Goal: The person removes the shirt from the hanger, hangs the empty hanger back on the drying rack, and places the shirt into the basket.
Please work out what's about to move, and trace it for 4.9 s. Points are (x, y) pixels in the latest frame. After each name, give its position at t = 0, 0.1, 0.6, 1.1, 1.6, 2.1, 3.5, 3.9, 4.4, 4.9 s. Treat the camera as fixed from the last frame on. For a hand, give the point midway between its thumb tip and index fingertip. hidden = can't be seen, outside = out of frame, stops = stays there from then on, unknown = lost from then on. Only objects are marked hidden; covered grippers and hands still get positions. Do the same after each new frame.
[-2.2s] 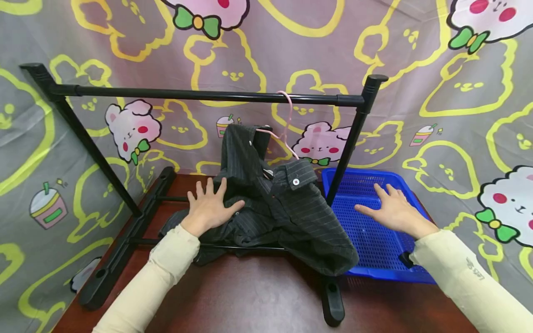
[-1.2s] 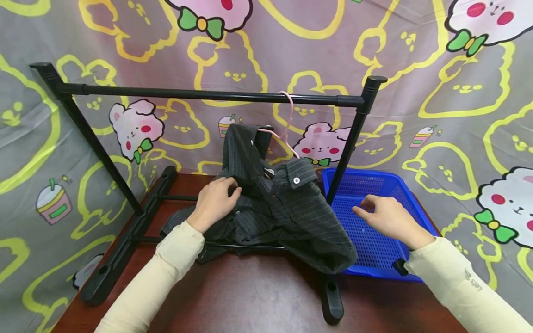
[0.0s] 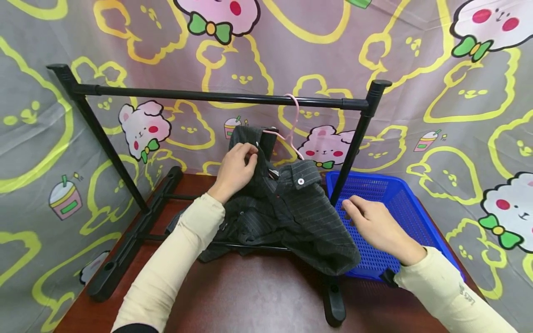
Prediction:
left hand: (256, 154) (257, 151) (258, 136) (260, 127) (260, 129) (258, 133) (249, 140) (252, 137) (252, 135) (249, 145)
right hand: (345, 211) (343, 211) (334, 218) (338, 216) (342, 210) (348, 207) (357, 207) (362, 204) (367, 202) (370, 203)

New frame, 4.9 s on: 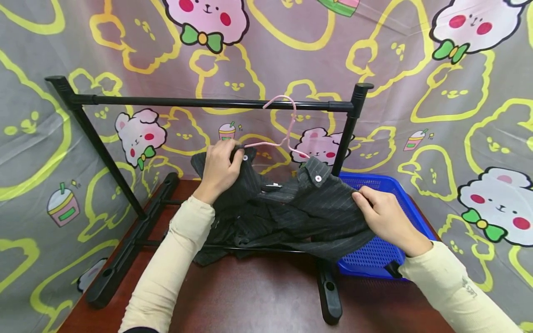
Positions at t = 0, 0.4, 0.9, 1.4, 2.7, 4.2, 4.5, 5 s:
dark pinstriped shirt: (277, 212) (277, 216) (277, 221) (276, 222) (273, 221) stops
pink wire hanger: (286, 153) (286, 165) (286, 174) (286, 175) (268, 181) (254, 185) (251, 183) (248, 182)
left hand: (241, 148) (242, 164) (243, 179) (244, 181) (257, 178) (258, 182) (256, 179) (253, 177)
right hand: (359, 201) (360, 203) (361, 206) (358, 205) (347, 204) (338, 204) (340, 203) (340, 199)

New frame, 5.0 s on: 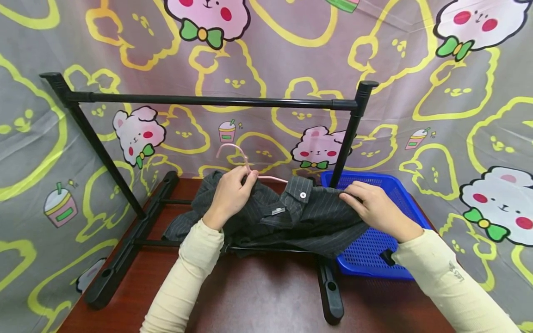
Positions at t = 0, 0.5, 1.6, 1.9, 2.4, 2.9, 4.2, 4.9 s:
right hand: (342, 199) (344, 195) (339, 188) (329, 190) (328, 191) (334, 192) (341, 190) (318, 191)

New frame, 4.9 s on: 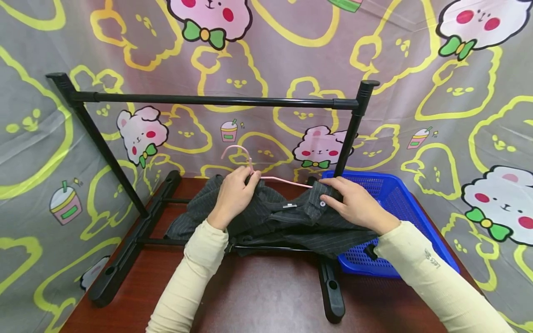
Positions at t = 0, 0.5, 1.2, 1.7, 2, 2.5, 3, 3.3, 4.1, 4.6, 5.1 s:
pink wire hanger: (253, 181) (249, 180) (243, 179) (241, 179) (242, 179) (241, 178) (238, 177) (237, 177) (235, 177) stops
left hand: (256, 179) (252, 177) (247, 175) (245, 175) (244, 174) (243, 174) (240, 172) (238, 172) (233, 174) (228, 171) (229, 171)
right hand: (320, 190) (324, 194) (330, 192) (335, 191) (336, 191) (338, 191) (339, 190) (340, 190) (343, 193) stops

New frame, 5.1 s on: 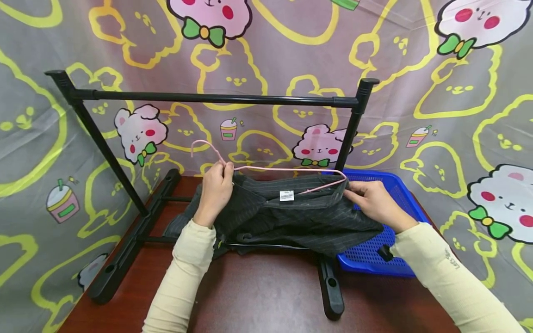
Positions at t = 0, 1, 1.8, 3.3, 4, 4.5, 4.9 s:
dark pinstriped shirt: (277, 216) (273, 220) (269, 222) stops
pink wire hanger: (232, 174) (239, 171) (251, 175) (260, 181) (270, 184) (274, 184) (278, 183)
left hand: (229, 170) (237, 167) (251, 170) (263, 175) (273, 182) (270, 182) (265, 182)
right hand: (342, 193) (320, 209) (313, 220) (329, 193) (335, 195) (339, 195) (343, 195)

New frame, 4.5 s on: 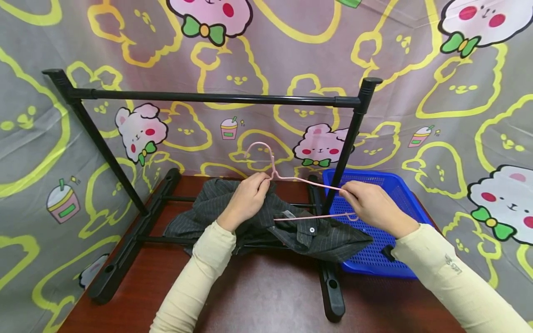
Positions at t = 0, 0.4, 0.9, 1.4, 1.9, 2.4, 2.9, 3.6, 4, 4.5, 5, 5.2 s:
pink wire hanger: (275, 184) (278, 183) (285, 180) (290, 179) (295, 175) (298, 175) (301, 174) (306, 173) (308, 172) (312, 173) (317, 172) (319, 171)
left hand: (270, 182) (266, 182) (263, 183) (261, 186) (256, 186) (248, 190) (242, 192) (236, 190) (230, 187) stops
right hand: (341, 196) (345, 195) (351, 195) (357, 195) (362, 194) (367, 193) (369, 192) (374, 190) (375, 189) (379, 188) (383, 188) (386, 188)

